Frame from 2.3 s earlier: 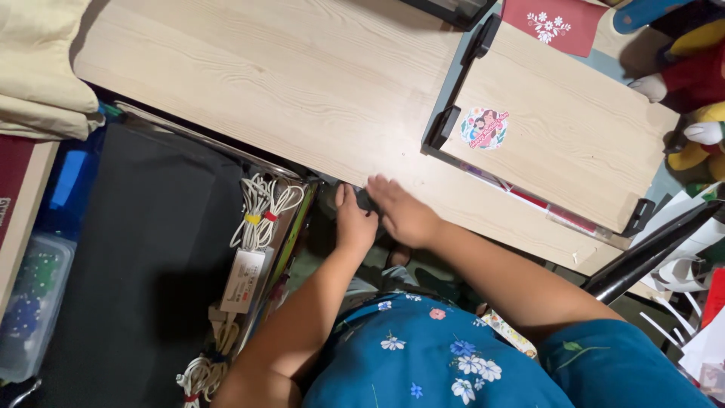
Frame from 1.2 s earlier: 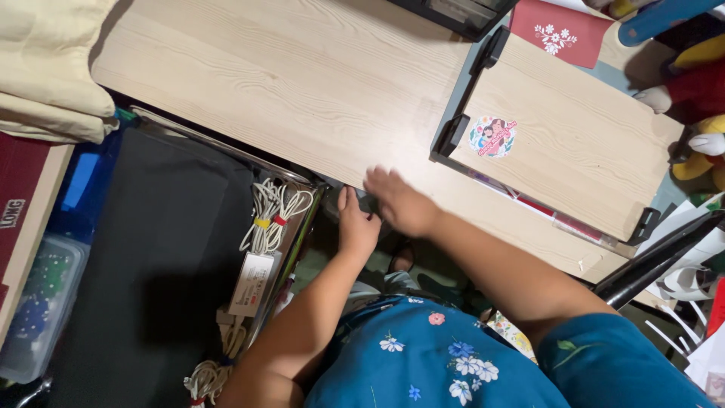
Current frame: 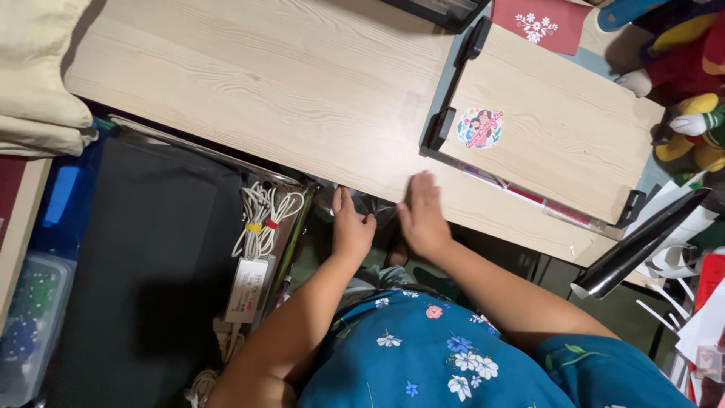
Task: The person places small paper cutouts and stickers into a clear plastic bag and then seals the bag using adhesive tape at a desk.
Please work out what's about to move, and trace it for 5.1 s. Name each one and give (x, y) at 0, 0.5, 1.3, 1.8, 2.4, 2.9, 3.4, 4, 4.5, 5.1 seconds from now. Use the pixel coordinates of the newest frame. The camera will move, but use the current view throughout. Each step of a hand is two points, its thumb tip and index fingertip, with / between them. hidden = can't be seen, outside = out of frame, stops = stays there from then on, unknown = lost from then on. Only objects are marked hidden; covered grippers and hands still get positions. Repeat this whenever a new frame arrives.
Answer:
clear plastic bag with paper scraps: (372, 209) (368, 207) (358, 205) (351, 203) (420, 224) (507, 270) (529, 282) (529, 272) (537, 265) (522, 261)
clear ruler: (582, 222) (582, 222) (582, 222) (582, 222) (582, 222) (582, 222) (582, 222) (582, 222) (582, 222) (601, 247)
left hand: (370, 218)/(344, 189) (367, 219)/(337, 189) (356, 214)/(327, 188) (356, 221)/(330, 190) (410, 236)/(400, 208) (490, 268)/(491, 240) (517, 278)/(516, 251) (523, 273)/(516, 244) (522, 271)/(514, 242) (527, 272)/(521, 245)
right hand: (398, 205)/(415, 175) (389, 176)/(396, 146) (314, 151)/(293, 130) (374, 222)/(358, 213) (434, 248)/(437, 249) (524, 284)/(523, 279) (571, 261)/(606, 241) (571, 275)/(569, 249) (532, 296)/(524, 274) (540, 281)/(543, 250)

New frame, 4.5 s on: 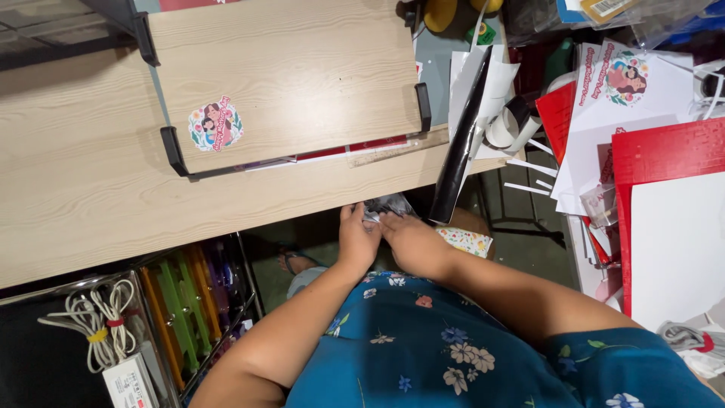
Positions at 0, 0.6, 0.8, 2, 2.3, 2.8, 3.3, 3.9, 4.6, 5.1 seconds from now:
clear plastic bag with paper scraps: (387, 210) (373, 215) (374, 215) (382, 219) (389, 219) (391, 216) (389, 217) (387, 218) (374, 210) (379, 211)
clear ruler: (408, 147) (413, 164) (411, 164) (387, 180) stops
glossy black vinyl roll: (461, 138) (461, 138) (461, 138) (461, 138) (470, 121) (473, 109) (469, 118) (461, 141) stops
right hand: (393, 243)/(380, 225) (390, 225)/(374, 197) (388, 217)/(370, 200) (386, 211)/(381, 211) (426, 144)/(424, 146) (428, 152)/(437, 145) (407, 148)/(424, 154) (401, 139)/(399, 152) (389, 185)/(396, 199) (389, 213)/(392, 208)

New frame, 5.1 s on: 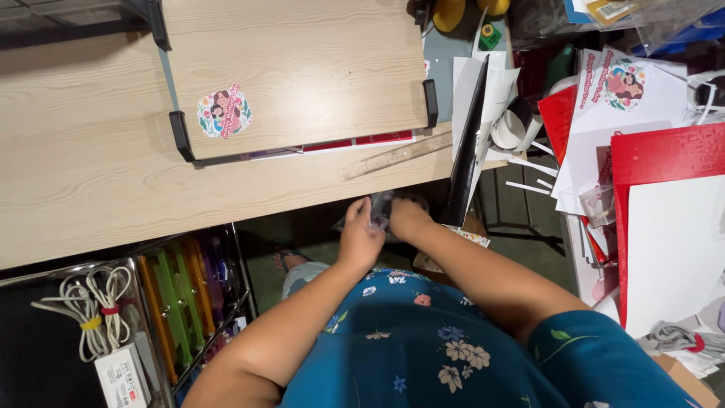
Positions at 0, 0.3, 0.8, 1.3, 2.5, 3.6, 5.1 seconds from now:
clear plastic bag with paper scraps: (382, 212) (385, 219) (396, 218) (390, 218) (395, 218) (387, 222) (406, 209)
clear ruler: (406, 154) (406, 154) (406, 154) (406, 154) (406, 154) (389, 178) (307, 182)
right hand: (392, 215)/(395, 211) (387, 222)/(379, 214) (418, 182)/(407, 160) (412, 204)/(399, 183) (414, 172)/(414, 147) (395, 214)/(387, 181) (353, 206)/(341, 188)

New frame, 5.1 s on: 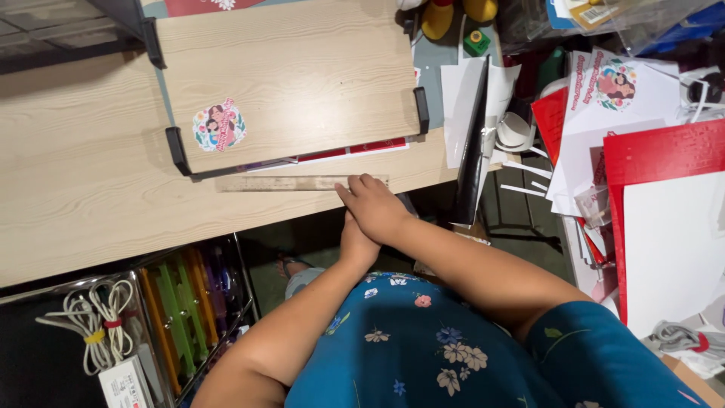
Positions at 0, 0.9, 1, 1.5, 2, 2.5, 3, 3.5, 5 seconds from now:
clear plastic bag with paper scraps: (403, 209) (398, 220) (397, 221) (396, 219) (396, 218) (394, 218) (395, 218) (391, 219) (187, 236)
left hand: (386, 225)/(368, 202) (387, 230)/(371, 206) (386, 231)/(371, 204) (386, 228)/(369, 203) (385, 227)/(368, 202) (386, 228)/(369, 203) (386, 228)/(368, 202) (382, 230)/(364, 201) (70, 337)/(22, 323)
right hand: (350, 207)/(338, 189) (420, 166)/(405, 145) (418, 167)/(406, 146) (423, 189)/(410, 164) (417, 173)/(402, 148) (416, 203)/(398, 175) (418, 207)/(397, 189) (415, 223)/(410, 216) (223, 241)/(198, 241)

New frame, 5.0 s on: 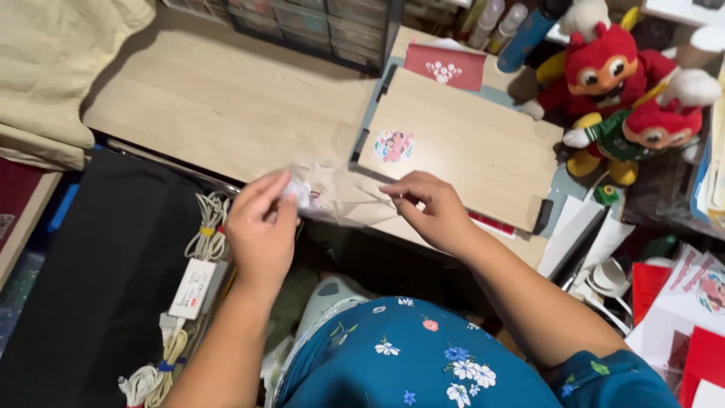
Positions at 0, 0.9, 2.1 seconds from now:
clear plastic bag with paper scraps: (334, 195) (295, 21) (279, 50)
left hand: (287, 198)/(282, 172) outside (423, 56)/(437, 36)
right hand: (395, 201)/(384, 190) outside (455, 81)/(454, 77)

